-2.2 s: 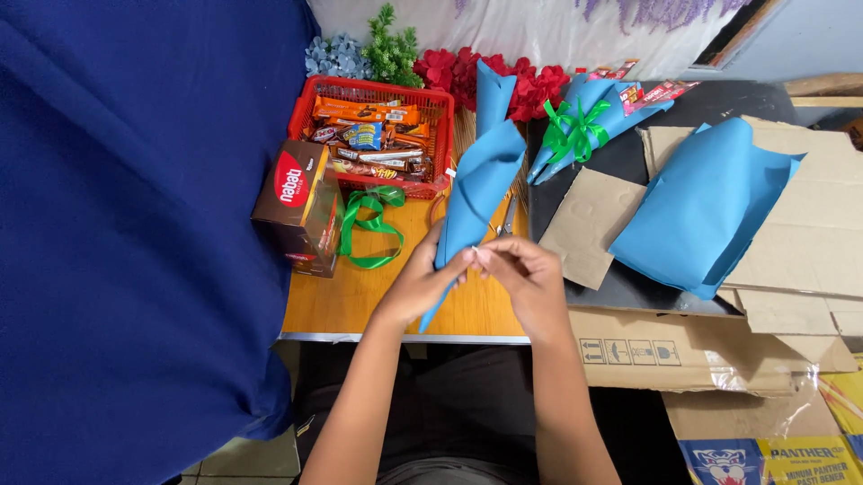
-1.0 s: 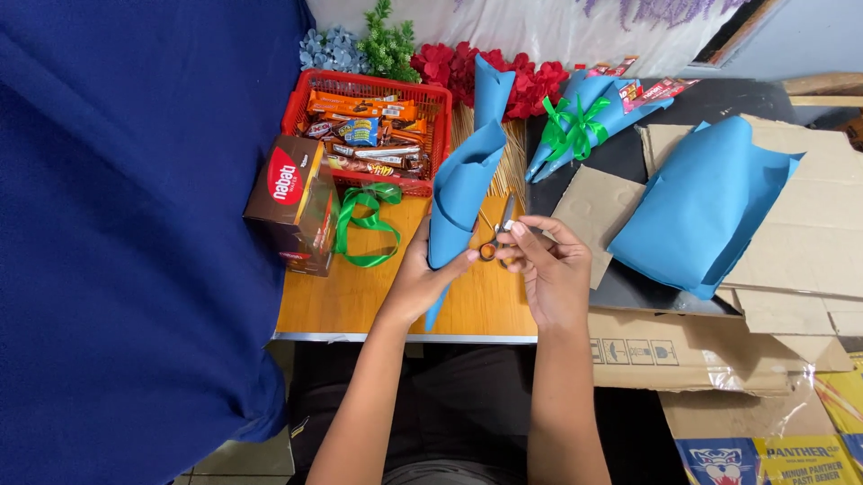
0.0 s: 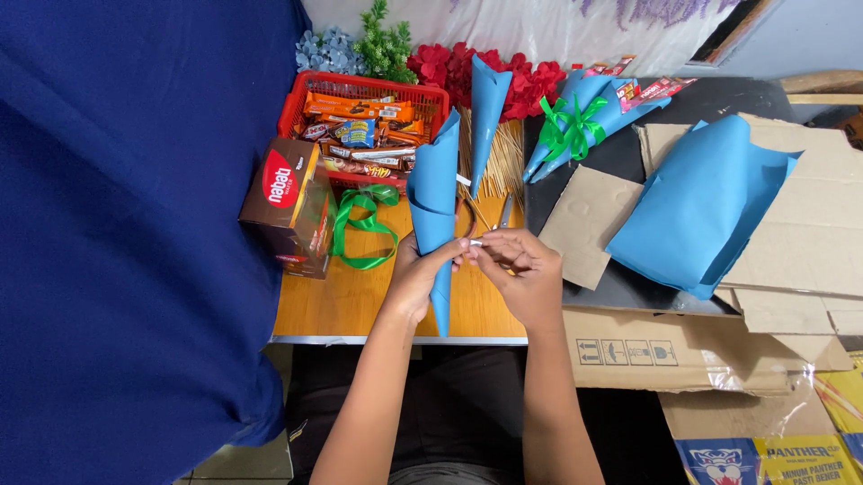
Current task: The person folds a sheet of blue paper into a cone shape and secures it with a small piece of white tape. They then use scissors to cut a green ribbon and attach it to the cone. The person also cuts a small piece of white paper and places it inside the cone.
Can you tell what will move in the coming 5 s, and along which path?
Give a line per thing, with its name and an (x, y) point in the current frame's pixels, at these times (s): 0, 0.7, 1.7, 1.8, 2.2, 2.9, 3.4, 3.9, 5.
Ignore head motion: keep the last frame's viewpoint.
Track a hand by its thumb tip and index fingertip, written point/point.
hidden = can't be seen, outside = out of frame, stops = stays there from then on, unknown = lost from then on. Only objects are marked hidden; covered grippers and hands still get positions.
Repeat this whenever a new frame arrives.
blue paper cone: (433, 206) (410, 197) (446, 198) (459, 203) (484, 209) (489, 209) (483, 210) (478, 204) (476, 189)
small piece of white tape: (476, 242) (460, 238) (495, 229) (505, 230) (494, 240) (484, 243) (532, 229) (530, 233) (471, 242)
left hand: (475, 238)/(461, 240) (455, 233)/(444, 230) (456, 246)/(450, 234) (466, 250)/(455, 227) (485, 266)/(468, 227) (491, 279)/(475, 228) (462, 270)/(469, 221) (476, 254)/(451, 202) (477, 256)/(464, 207)
right hand: (472, 252)/(481, 238) (461, 261)/(476, 231) (502, 234)/(503, 234) (515, 234)/(516, 234) (504, 242)/(502, 245) (492, 249)/(484, 246) (543, 230)/(542, 236) (542, 233)/(541, 241) (483, 242)/(483, 244)

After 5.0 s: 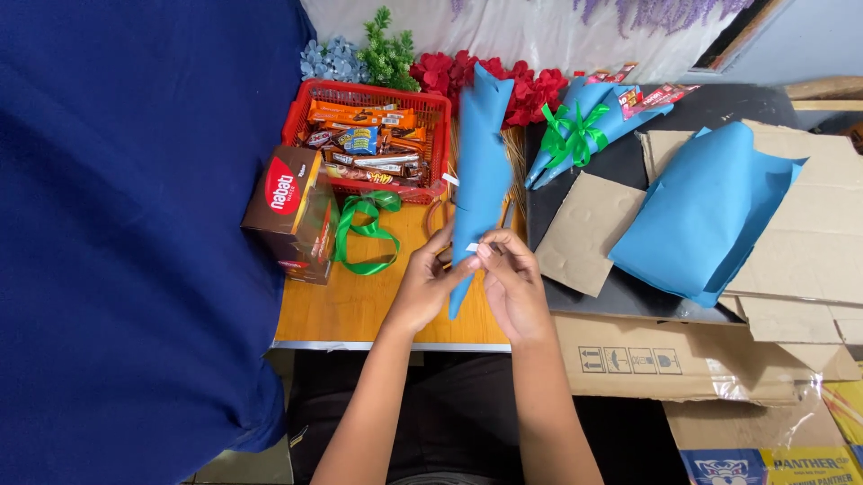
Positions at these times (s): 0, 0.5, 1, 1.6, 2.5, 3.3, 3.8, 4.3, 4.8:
blue paper cone: (479, 195) (554, 189) (570, 188) (560, 193) (497, 190) (518, 210) (515, 207) (521, 220) (526, 221)
small piece of white tape: (473, 248) (527, 223) (540, 222) (526, 224) (523, 231) (526, 236) (507, 244) (509, 249) (514, 252)
left hand: (479, 262)/(467, 213) (483, 289)/(481, 243) (495, 281)/(504, 278) (501, 289)/(489, 225) (470, 258)/(481, 246) (485, 276)/(483, 260) (491, 275)/(493, 254) (487, 281)/(493, 253) (482, 283)/(489, 253)
right hand: (485, 248)/(486, 250) (535, 226)/(535, 230) (550, 227)/(547, 231) (536, 228)/(537, 231) (532, 233)/(532, 237) (533, 242)/(530, 243) (514, 245)/(508, 244) (513, 250)/(510, 248) (515, 253)/(511, 251)

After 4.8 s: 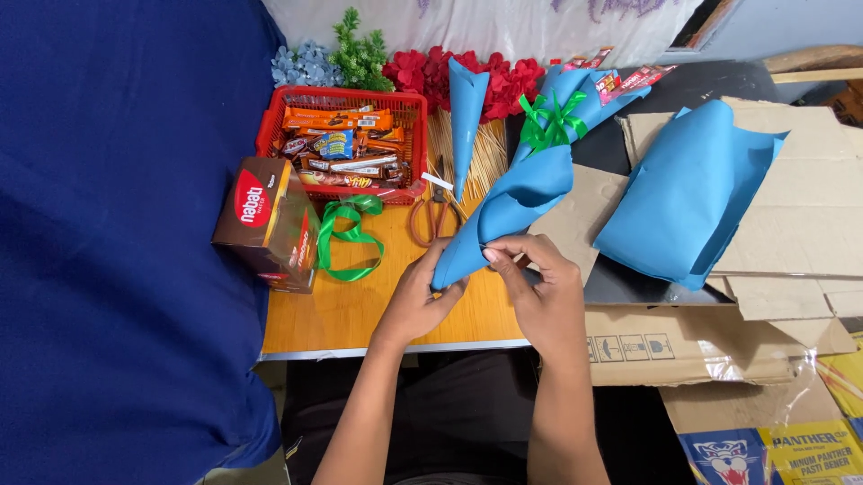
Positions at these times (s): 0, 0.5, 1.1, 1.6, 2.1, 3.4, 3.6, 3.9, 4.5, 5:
blue paper cone: (502, 216) (498, 216) (511, 235) (511, 235) (507, 239) (500, 235) (501, 235) (495, 231) (487, 230) (488, 232)
small piece of white tape: (485, 249) (525, 242) (542, 242) (543, 244) (541, 249) (547, 244) (546, 245) (540, 241) (542, 237) (548, 237)
left hand: (461, 281)/(466, 250) (454, 276)/(455, 235) (474, 285)/(470, 245) (474, 280)/(474, 248) (475, 272)/(486, 247) (491, 288)/(466, 239) (488, 287)/(467, 239) (485, 281)/(467, 239) (480, 280)/(467, 245) (477, 283)/(466, 246)
right hand: (487, 250)/(483, 248) (543, 242)/(539, 245) (561, 245)/(557, 242) (559, 244)/(553, 242) (554, 247)/(550, 244) (564, 243)/(561, 243) (562, 245)/(560, 244) (558, 241)/(554, 239) (557, 234)/(553, 234) (567, 236)/(563, 236)

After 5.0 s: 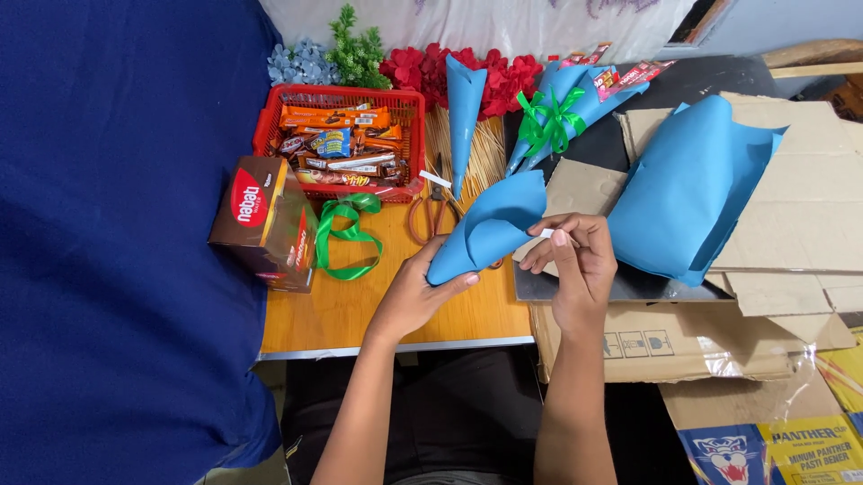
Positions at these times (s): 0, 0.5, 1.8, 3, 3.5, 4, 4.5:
blue paper cone: (487, 229) (492, 236) (487, 234) (450, 217) stops
small piece of white tape: (547, 233) (555, 237) (527, 233) (503, 186) (508, 185) (504, 185) (496, 189)
left hand: (476, 280)/(465, 243) (476, 285)/(470, 247) (471, 278)/(457, 260) (447, 279)/(446, 240) (447, 277)/(450, 241) (447, 275)/(449, 247) (449, 282)/(451, 254)
right hand: (566, 232)/(562, 233) (573, 237)/(570, 236) (546, 229)/(540, 227) (519, 181)/(514, 179) (522, 181)/(517, 178) (517, 181)/(514, 177) (509, 184)/(510, 182)

